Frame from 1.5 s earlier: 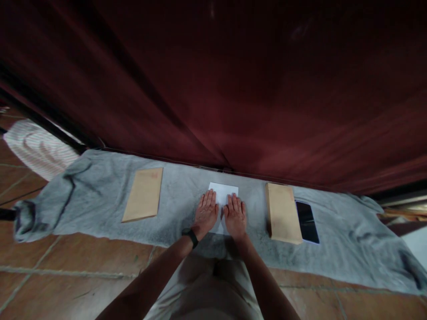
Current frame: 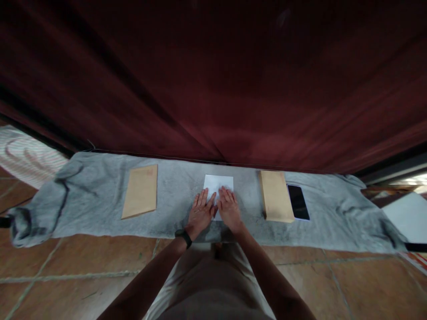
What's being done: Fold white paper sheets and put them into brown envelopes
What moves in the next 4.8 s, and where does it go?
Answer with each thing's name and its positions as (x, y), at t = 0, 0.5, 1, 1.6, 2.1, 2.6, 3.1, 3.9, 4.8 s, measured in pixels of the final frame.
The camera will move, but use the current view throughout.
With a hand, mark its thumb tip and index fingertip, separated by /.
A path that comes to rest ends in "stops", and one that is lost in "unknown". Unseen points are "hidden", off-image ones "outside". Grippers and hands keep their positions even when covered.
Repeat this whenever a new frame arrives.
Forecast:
white paper sheet: (218, 197) (218, 197) (219, 197) (218, 197) (218, 197) (218, 196) (218, 197) (226, 190) (222, 201)
left hand: (214, 207)/(215, 194) (212, 208)/(210, 195) (220, 220)/(219, 205) (208, 225)/(205, 208) (214, 219)/(215, 204) (207, 211)/(208, 200) (208, 201)/(206, 197) (221, 203)/(220, 198) (214, 229)/(221, 217)
right hand: (220, 201)/(220, 191) (229, 210)/(231, 198) (229, 209)/(231, 198) (218, 230)/(217, 215) (229, 216)/(228, 204) (227, 212)/(228, 199) (228, 212)/(228, 200) (239, 208)/(231, 198) (231, 225)/(229, 219)

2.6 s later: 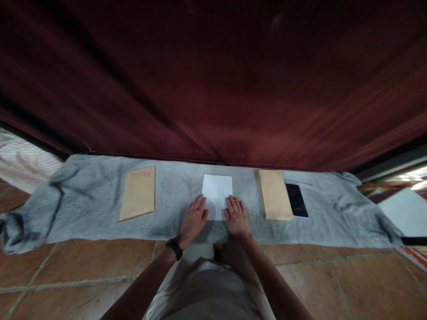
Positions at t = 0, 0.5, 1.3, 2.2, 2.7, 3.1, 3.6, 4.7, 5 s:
white paper sheet: (217, 196) (216, 197) (224, 189) (220, 201) (221, 201) (222, 198) (222, 195) stops
left hand: (205, 212)/(206, 200) (207, 202)/(205, 198) (219, 203)/(218, 198) (213, 229)/(220, 217) (210, 221)/(213, 220) (207, 204)/(207, 208) (207, 195)/(207, 197) (209, 190)/(206, 189) (208, 189)/(205, 189)
right hand: (226, 211)/(226, 199) (226, 211)/(227, 200) (237, 207)/(229, 198) (230, 224)/(228, 219) (238, 223)/(235, 221) (238, 207)/(235, 209) (236, 197)/(237, 199) (232, 192)/(234, 187) (222, 200)/(223, 189)

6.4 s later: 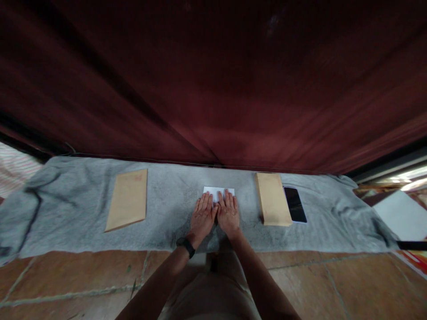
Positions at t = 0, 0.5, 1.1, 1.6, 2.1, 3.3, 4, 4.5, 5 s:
white paper sheet: (219, 197) (219, 199) (219, 199) (218, 198) (220, 200) (216, 212) (213, 198) stops
left hand: (215, 209)/(212, 197) (214, 207)/(212, 194) (212, 207)/(211, 194) (216, 207)/(216, 195) (206, 204)/(205, 193) (208, 200)/(208, 203) (199, 196)/(198, 191) (210, 198)/(210, 189) (211, 206)/(210, 193)
right hand: (219, 206)/(219, 194) (229, 202)/(230, 191) (219, 208)/(220, 196) (220, 209)/(220, 197) (221, 207)/(221, 195) (223, 203)/(221, 207) (215, 207)/(217, 196) (216, 205)/(216, 193) (219, 203)/(218, 192)

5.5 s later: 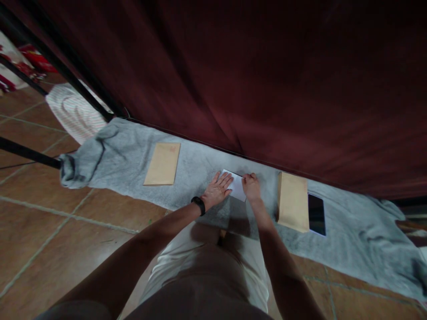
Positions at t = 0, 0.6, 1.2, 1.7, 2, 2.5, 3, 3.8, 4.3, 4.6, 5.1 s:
white paper sheet: (235, 186) (235, 185) (237, 179) (237, 192) (237, 197) (237, 198) (238, 197) (234, 200) stops
brown envelope: (163, 164) (163, 164) (163, 164) (163, 164) (163, 164) (163, 164) (163, 164) (163, 163) (173, 162) (199, 177) (199, 179)
left hand: (231, 191)/(233, 180) (234, 187)/(236, 176) (226, 171)/(228, 170) (219, 194)/(227, 193) (217, 203)/(227, 201) (215, 204)/(225, 201) (239, 205)/(239, 191) (167, 172)/(150, 164) (170, 173)/(170, 170) (203, 188)/(197, 188) (211, 202)/(210, 201)
right hand: (244, 180)/(242, 178) (244, 181)/(243, 179) (251, 177)/(247, 177) (247, 207)/(242, 204) (244, 214)/(239, 206) (233, 206)/(237, 194) (238, 207)/(239, 195) (236, 207)/(243, 195) stops

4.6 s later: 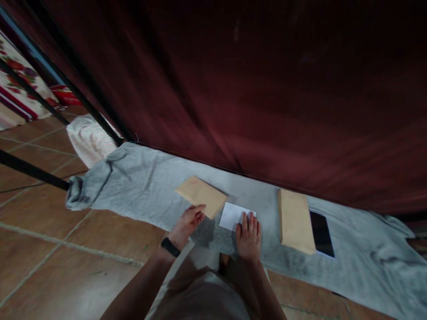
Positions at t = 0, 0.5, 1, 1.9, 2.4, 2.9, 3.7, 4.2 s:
left hand: (205, 207)/(200, 206) (213, 221)/(212, 220) (208, 220)/(223, 194) (211, 217)/(222, 190) (206, 219)/(220, 195) (206, 222)/(219, 196) (238, 228)/(237, 212) (238, 230)/(239, 212)
right hand: (239, 226)/(245, 214) (240, 227)/(245, 214) (241, 226)/(245, 214) (240, 227)/(246, 214) (234, 223)/(237, 210) (225, 223)/(229, 209) (250, 221)/(255, 210) (254, 214)/(250, 213)

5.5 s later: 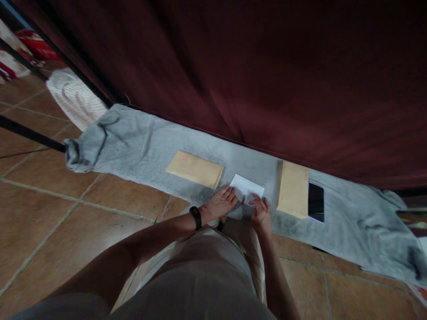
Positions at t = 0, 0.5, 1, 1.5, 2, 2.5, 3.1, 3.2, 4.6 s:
left hand: (230, 202)/(236, 201) (244, 203)/(249, 193) (241, 203)/(249, 193) (241, 202)/(247, 190) (240, 195)/(243, 182) (239, 193)/(242, 181) (214, 191)/(219, 165) (208, 189)/(214, 164) (207, 185)/(221, 163)
right hand: (256, 210)/(248, 205) (251, 200)/(248, 191) (243, 191)/(245, 182) (245, 190)/(246, 182) (246, 193)/(250, 184) (250, 197)/(258, 187) (253, 198)/(256, 187) (249, 196)/(250, 186) (225, 182)/(219, 182)

